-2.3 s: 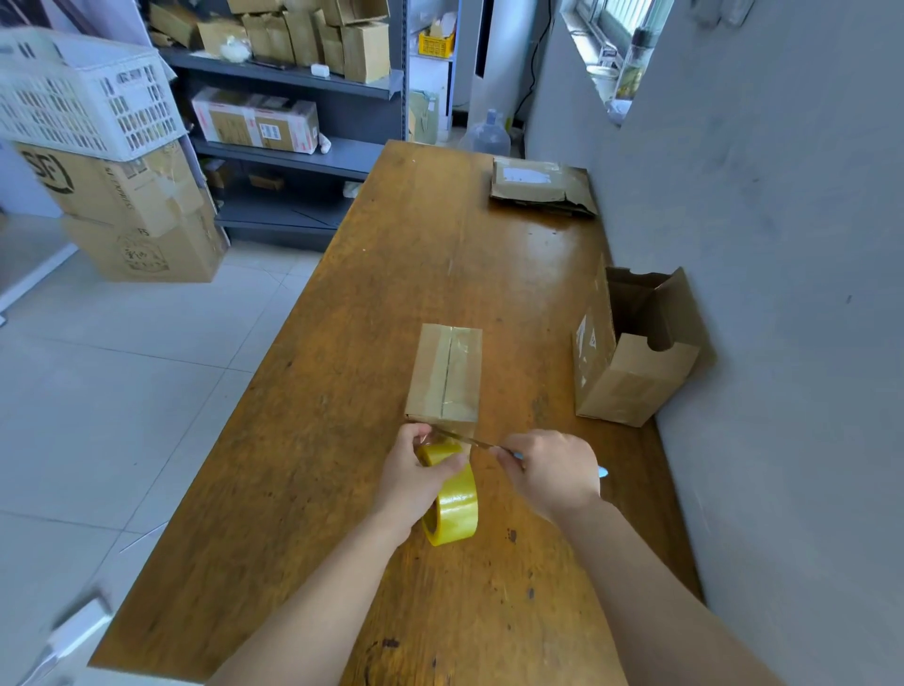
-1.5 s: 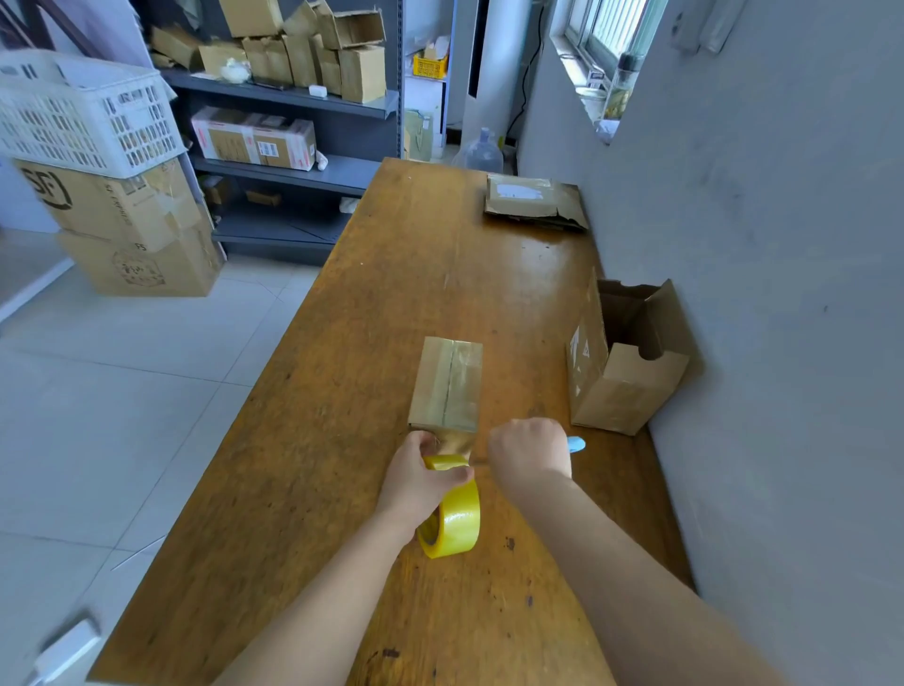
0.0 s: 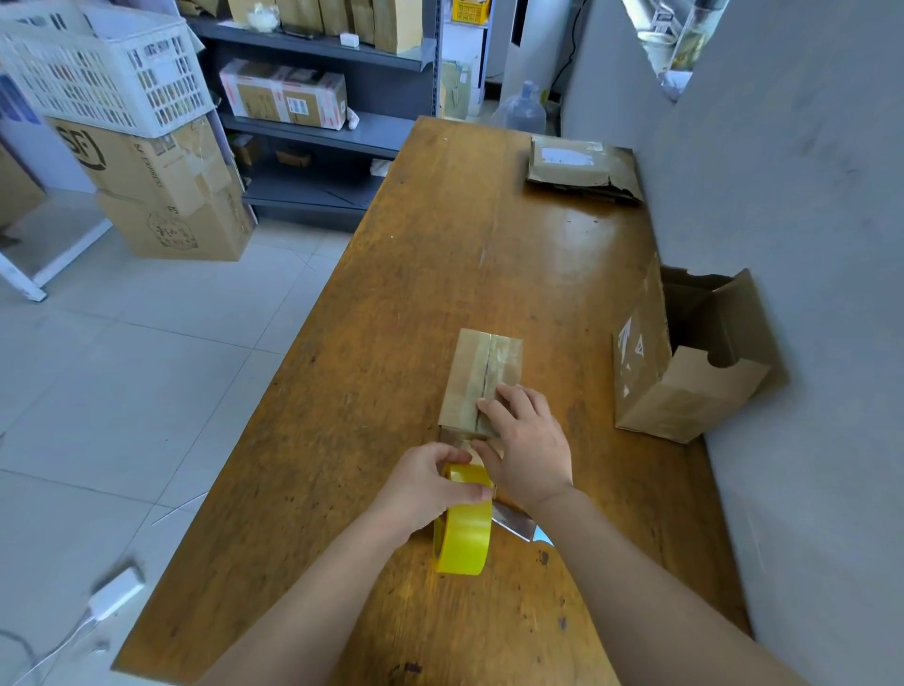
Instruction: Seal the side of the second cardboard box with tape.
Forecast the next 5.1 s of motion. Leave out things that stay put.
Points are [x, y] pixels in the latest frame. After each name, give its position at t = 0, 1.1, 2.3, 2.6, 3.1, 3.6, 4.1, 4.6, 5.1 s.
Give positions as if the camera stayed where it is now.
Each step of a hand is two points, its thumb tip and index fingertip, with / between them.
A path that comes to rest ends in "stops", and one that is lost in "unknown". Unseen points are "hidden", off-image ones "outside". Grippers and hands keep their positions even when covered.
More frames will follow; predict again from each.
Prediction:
small taped cardboard box: [480, 386] [476, 394] [473, 414] [473, 414] [473, 414] [473, 414] [482, 412] [484, 410] [488, 403]
yellow packing tape roll: [465, 521] [447, 535] [448, 540] [448, 541] [450, 550] [443, 548] [437, 561] [430, 559] [445, 537]
knife with light blue handle: [537, 533] [537, 533] [535, 490] [548, 483] [551, 504] [534, 542] stops
left hand: [492, 492]/[473, 456] [478, 491]/[470, 473] [476, 489]/[467, 473] [481, 494]/[470, 477] [490, 512]/[483, 489] [480, 509]/[475, 482] [472, 526]/[472, 502] [467, 528]/[470, 499] [473, 522]/[479, 466]
right hand: [477, 449]/[483, 411] [461, 448]/[482, 422] [522, 485]/[530, 502] [544, 514]/[533, 511] [530, 494]/[524, 487] [506, 439]/[532, 418] [456, 461]/[474, 389] [474, 459]/[478, 389] [497, 431]/[492, 396]

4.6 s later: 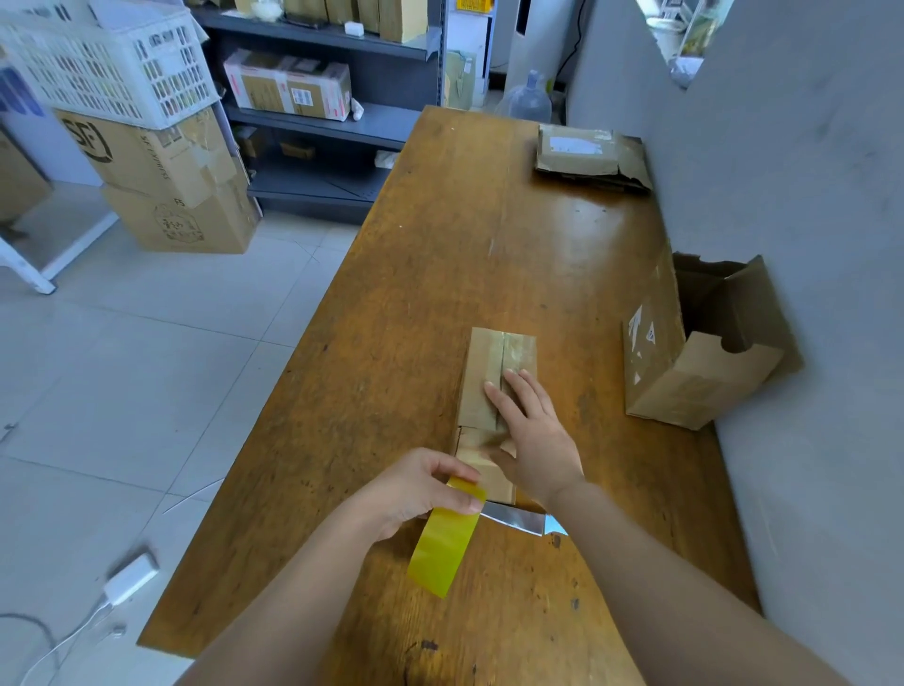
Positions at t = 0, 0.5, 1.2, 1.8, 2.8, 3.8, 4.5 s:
yellow packing tape roll: [446, 539] [464, 515] [465, 393] [492, 370] [609, 409] [579, 406] [581, 420]
left hand: [482, 509]/[484, 481] [491, 501]/[496, 447] [442, 347]/[421, 277] [454, 322]/[459, 335] [467, 356]/[473, 375] [446, 397]/[451, 406] [452, 411]/[454, 420]
right hand: [487, 444]/[491, 375] [512, 414]/[506, 380] [459, 392]/[455, 389] [482, 388]/[486, 377] [564, 349]/[609, 386] [529, 366]/[573, 382] [531, 377]/[574, 393]

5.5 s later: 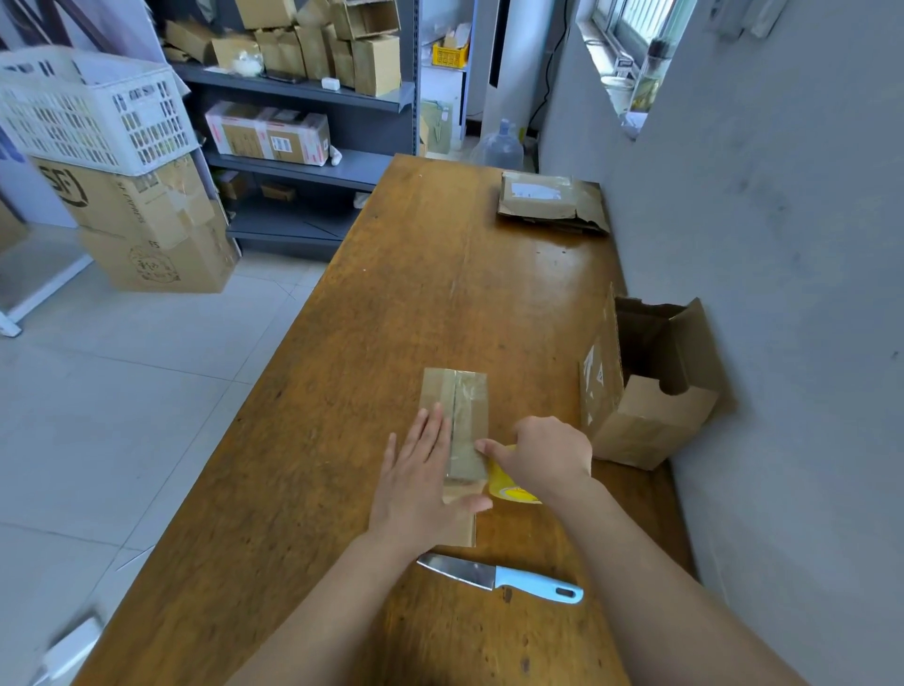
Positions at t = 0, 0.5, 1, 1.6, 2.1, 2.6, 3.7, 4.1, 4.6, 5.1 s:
small taped cardboard box: [453, 438] [456, 440] [456, 439] [443, 433] [415, 409] [400, 407] stops
yellow packing tape roll: [520, 474] [524, 468] [523, 469] [498, 478] [436, 499] [394, 507] [378, 524] stops
knife with light blue handle: [499, 577] [499, 577] [499, 577] [499, 577] [499, 577] [499, 577] [499, 577] [497, 577] [500, 544] [447, 444]
left hand: [488, 485]/[442, 404] [458, 499]/[440, 426] [458, 498]/[443, 426] [457, 472]/[435, 405] [403, 446]/[392, 386] [379, 428]/[380, 381] [376, 455]/[343, 431] [386, 467]/[347, 434] [384, 468]/[336, 411] [395, 467]/[350, 405]
right hand: [476, 434]/[521, 455] [490, 420]/[517, 440] [494, 431]/[520, 451] [481, 462]/[490, 462] [416, 486]/[428, 491] [381, 456]/[404, 491] [360, 493]/[370, 495] [482, 575]/[487, 551] [483, 519]/[478, 522] [465, 475]/[445, 466]

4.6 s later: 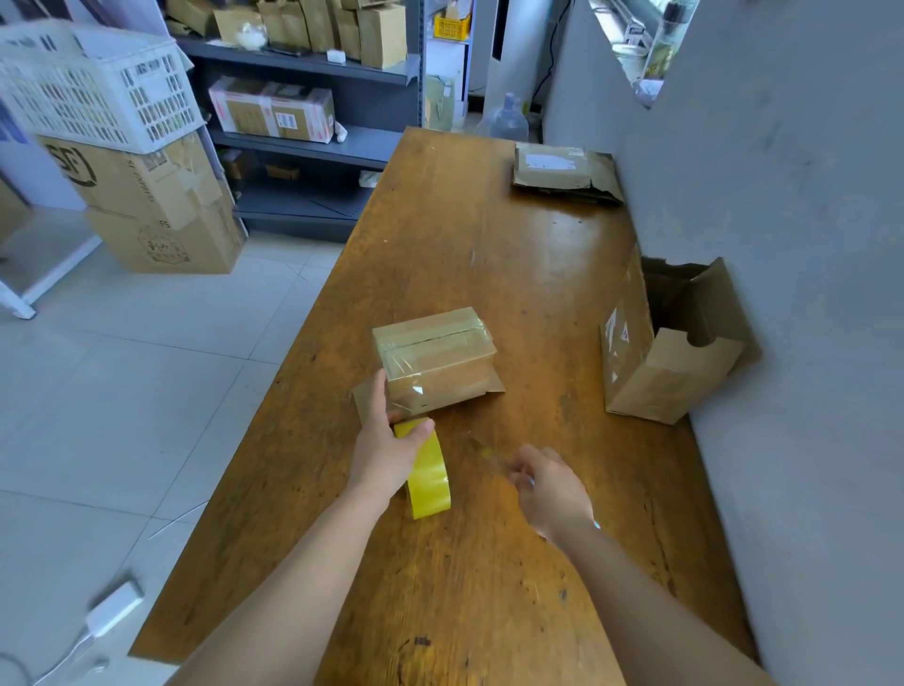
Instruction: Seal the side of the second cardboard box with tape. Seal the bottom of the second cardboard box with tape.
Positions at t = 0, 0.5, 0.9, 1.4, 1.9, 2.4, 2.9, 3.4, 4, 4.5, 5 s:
small taped cardboard box: [434, 362] [434, 362] [434, 362] [434, 362] [436, 356] [436, 356] [437, 356] [439, 357] [415, 371] [397, 413] [358, 446]
yellow packing tape roll: [424, 470] [423, 468] [424, 468] [421, 471] [420, 469] [424, 478] [410, 486] [406, 486] [394, 476] [343, 515] [287, 550]
knife with light blue handle: [537, 488] [493, 395] [479, 391] [508, 465] [503, 498] stops
left hand: [428, 418]/[380, 366] [438, 416]/[391, 361] [440, 416]/[392, 362] [437, 420]/[392, 360] [438, 425]/[395, 362] [449, 436]/[392, 362] [431, 444]/[374, 374] [432, 444]/[373, 376] [418, 428]/[354, 365] [386, 469]/[343, 388] [339, 519]/[349, 423]
right hand: [519, 467]/[514, 470] [504, 424]/[487, 414] [497, 407]/[475, 403] [491, 448]/[484, 447] [411, 378]/[409, 341] [414, 394]/[416, 356] [397, 398]/[416, 354] [405, 397]/[415, 353] [403, 382]/[442, 332] [411, 397]/[430, 396] [355, 446]/[397, 424]

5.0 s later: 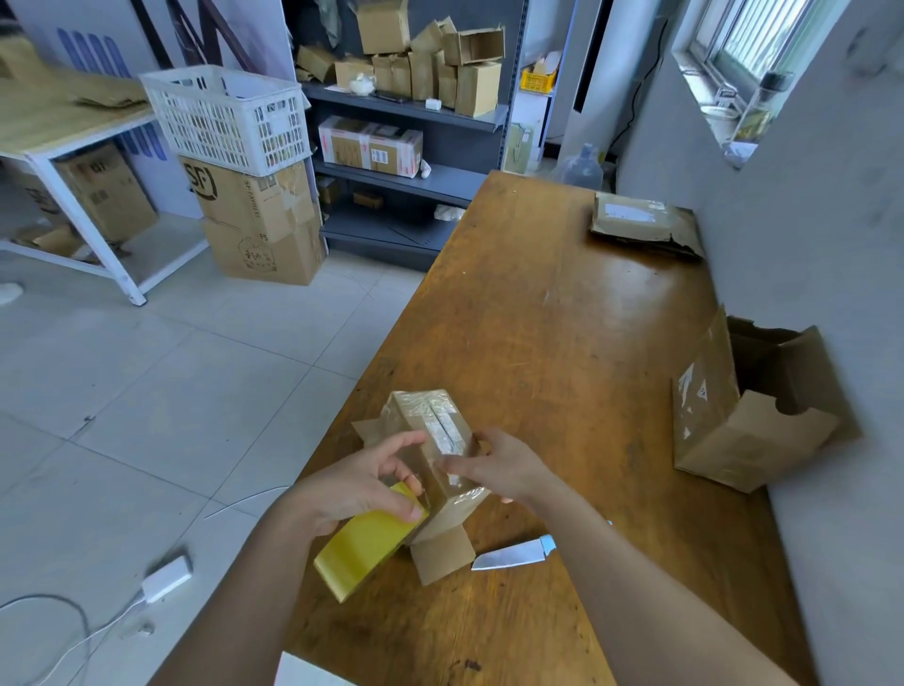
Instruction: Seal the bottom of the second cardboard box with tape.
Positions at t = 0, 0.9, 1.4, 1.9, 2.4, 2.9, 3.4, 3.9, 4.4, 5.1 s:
small taped cardboard box: [435, 460] [409, 473] [397, 470] [381, 466] [377, 468] [365, 476] [342, 480] [359, 482] [412, 497] [412, 497]
yellow packing tape roll: [370, 543] [353, 585] [369, 596] [377, 593] [382, 596] [373, 594] [357, 608] [383, 610] [390, 602] [414, 577]
knife with light blue handle: [544, 546] [544, 546] [544, 546] [544, 546] [544, 546] [544, 546] [544, 546] [544, 546] [553, 553] [512, 491]
left hand: [420, 523]/[432, 436] [407, 541]/[402, 499] [410, 550]/[400, 520] [386, 496]/[392, 518] [390, 497]/[393, 523] [404, 537]/[405, 514] [391, 548]/[402, 533] [416, 512]/[394, 503] [418, 508]/[393, 502] [439, 502]/[438, 476]
right hand: [435, 459]/[469, 444] [409, 490]/[439, 439] [395, 487]/[436, 418] [388, 488]/[433, 406] [392, 483]/[430, 407] [407, 523]/[427, 408] [411, 525]/[404, 411] [412, 483]/[443, 412] [562, 547]/[549, 527] [496, 487]/[511, 507]

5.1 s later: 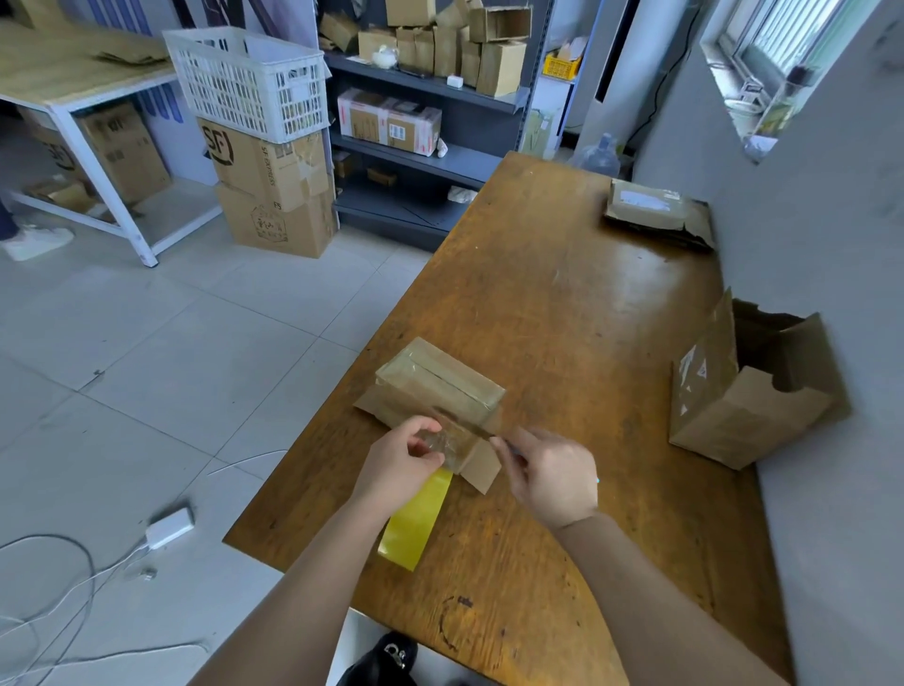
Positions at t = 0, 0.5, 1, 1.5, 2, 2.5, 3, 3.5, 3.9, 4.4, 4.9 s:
small taped cardboard box: [438, 399] [438, 399] [438, 399] [438, 399] [485, 374] [475, 365] [485, 371] [487, 373] [521, 379] stops
yellow packing tape roll: [415, 516] [417, 512] [419, 511] [428, 516] [426, 514] [415, 525] [421, 507] [413, 507] [431, 444] [464, 384] [505, 351]
knife with light blue handle: [511, 450] [522, 463] [514, 453] [530, 486] [513, 524] stops
left hand: [443, 450]/[443, 427] [445, 449]/[441, 423] [445, 444]/[442, 411] [461, 449]/[451, 410] [457, 446]/[447, 428] [453, 469]/[457, 468] [464, 447]/[449, 391] [457, 444]/[434, 402] [451, 376]/[451, 348] [429, 331]/[419, 300] [457, 324]/[452, 336]
right hand: [499, 435]/[511, 457] [506, 455]/[527, 486] [502, 435]/[512, 458] [512, 481]/[516, 478] [465, 415]/[508, 382] [461, 439]/[503, 367] [497, 436]/[500, 378] [494, 435]/[495, 376] [458, 383]/[472, 427] [458, 383]/[465, 383] [494, 340]/[517, 352]

